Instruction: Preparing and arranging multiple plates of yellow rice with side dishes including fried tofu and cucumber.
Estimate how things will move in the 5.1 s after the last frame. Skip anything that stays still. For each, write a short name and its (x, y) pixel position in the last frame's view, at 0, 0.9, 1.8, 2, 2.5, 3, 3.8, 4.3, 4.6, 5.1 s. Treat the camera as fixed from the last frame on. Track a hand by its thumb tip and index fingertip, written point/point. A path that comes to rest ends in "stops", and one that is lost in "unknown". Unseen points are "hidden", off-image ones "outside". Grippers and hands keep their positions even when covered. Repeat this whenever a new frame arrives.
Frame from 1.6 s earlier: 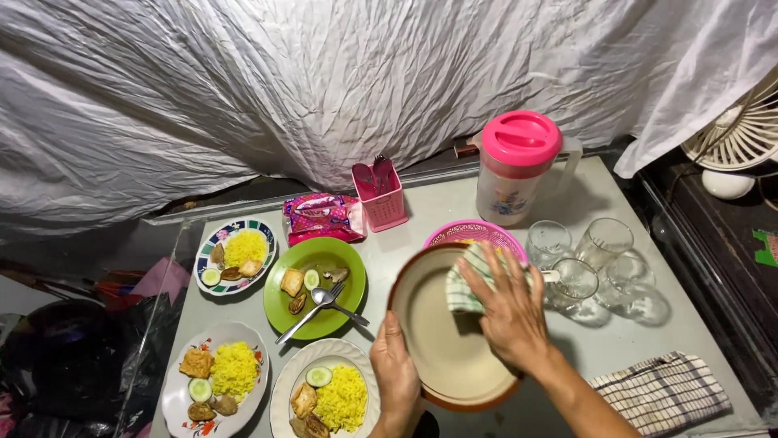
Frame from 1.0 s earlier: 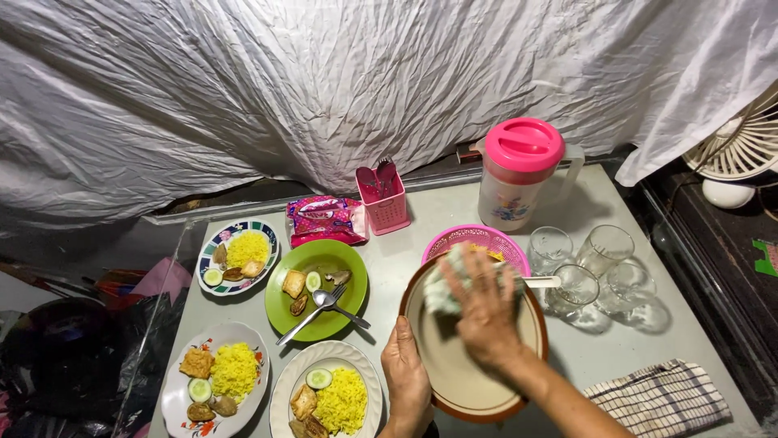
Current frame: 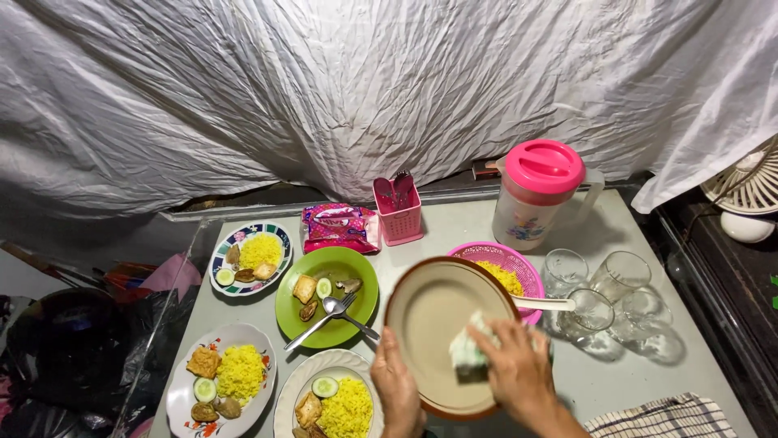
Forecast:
beige plate with brown rim: (453, 337) (433, 324) (392, 322) (405, 335) (385, 335) (383, 329) (381, 335) (390, 337) (391, 338) (387, 342)
green and white checked cloth: (474, 348) (490, 384) (547, 374) (549, 386) stops
white rice paddle: (532, 303) (532, 303) (532, 303) (517, 294) (501, 298) (496, 331) (492, 317) (481, 314) (517, 316) (499, 327)
left hand: (385, 333)/(405, 326) (375, 325)/(396, 316) (322, 331)/(341, 316) (341, 337)/(357, 323) (322, 341)/(338, 329) (320, 337)/(335, 324) (318, 341)/(334, 328) (327, 341)/(342, 329) stops
right hand: (493, 374)/(463, 329) (528, 395)/(481, 353) (555, 392)/(532, 359) (531, 322)/(532, 303) (519, 301)/(510, 297) (526, 354)/(510, 347) (504, 342)/(508, 328) (495, 345)/(492, 324) (540, 335)/(529, 329) (519, 349)/(517, 337)

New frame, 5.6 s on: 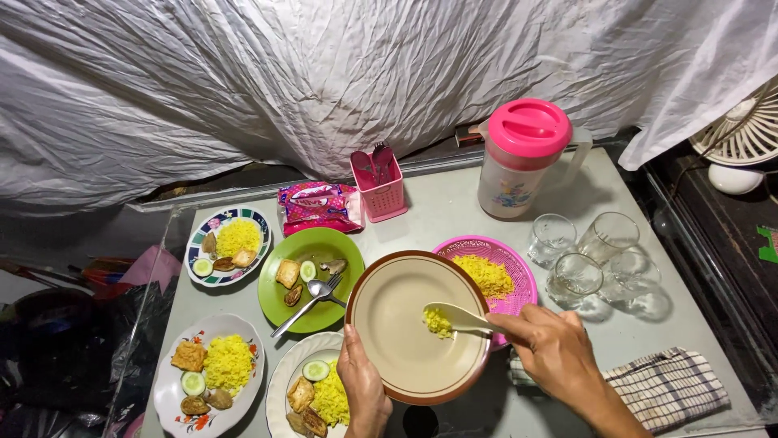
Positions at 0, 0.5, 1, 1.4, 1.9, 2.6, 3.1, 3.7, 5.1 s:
beige plate with brown rim: (418, 327) (421, 329) (366, 326) (370, 325) (375, 326) (413, 328) (403, 326) (377, 326) (375, 325)
white rice paddle: (463, 319) (454, 319) (488, 294) (508, 297) (488, 313) (450, 323) (444, 311) (469, 298) (485, 297)
left hand: (348, 328)/(369, 317) (350, 327)/(371, 319) (300, 338)/(316, 323) (305, 336)/(321, 322) (311, 335)/(328, 320) (340, 329)/(362, 320) (331, 331)/(353, 319) (312, 334)/(325, 320) (311, 335)/(328, 324)
right hand: (503, 342)/(489, 315) (514, 343)/(485, 320) (532, 308)/(508, 297) (534, 305)/(521, 296) (512, 325)/(513, 312) (506, 338)/(484, 319) (502, 325)/(476, 308) (507, 301)/(489, 297) (515, 318)/(510, 300)

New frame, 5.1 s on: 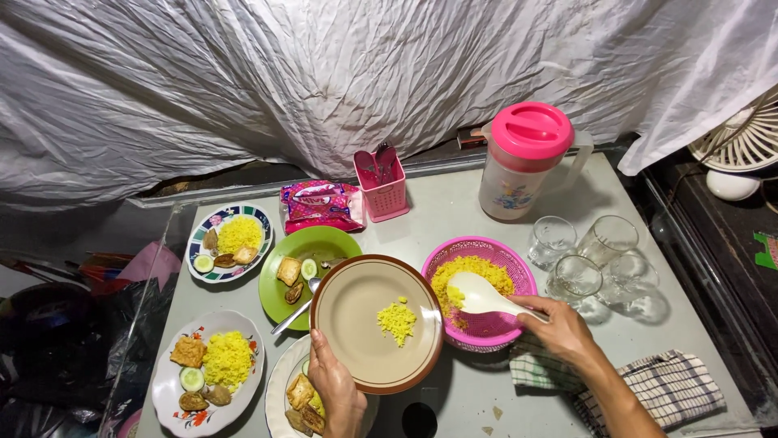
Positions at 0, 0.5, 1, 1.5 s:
beige plate with brown rim: (377, 324) (410, 327) (385, 327) (372, 318)
white rice paddle: (486, 298) (450, 315) (488, 287) (471, 310)
left hand: (313, 333)/(330, 322) (339, 329)/(362, 323) (319, 336)/(335, 322) (308, 337)/(320, 323)
right hand: (516, 320)/(511, 302) (503, 336)/(481, 311) (529, 312)/(517, 289) (508, 311)/(484, 306)

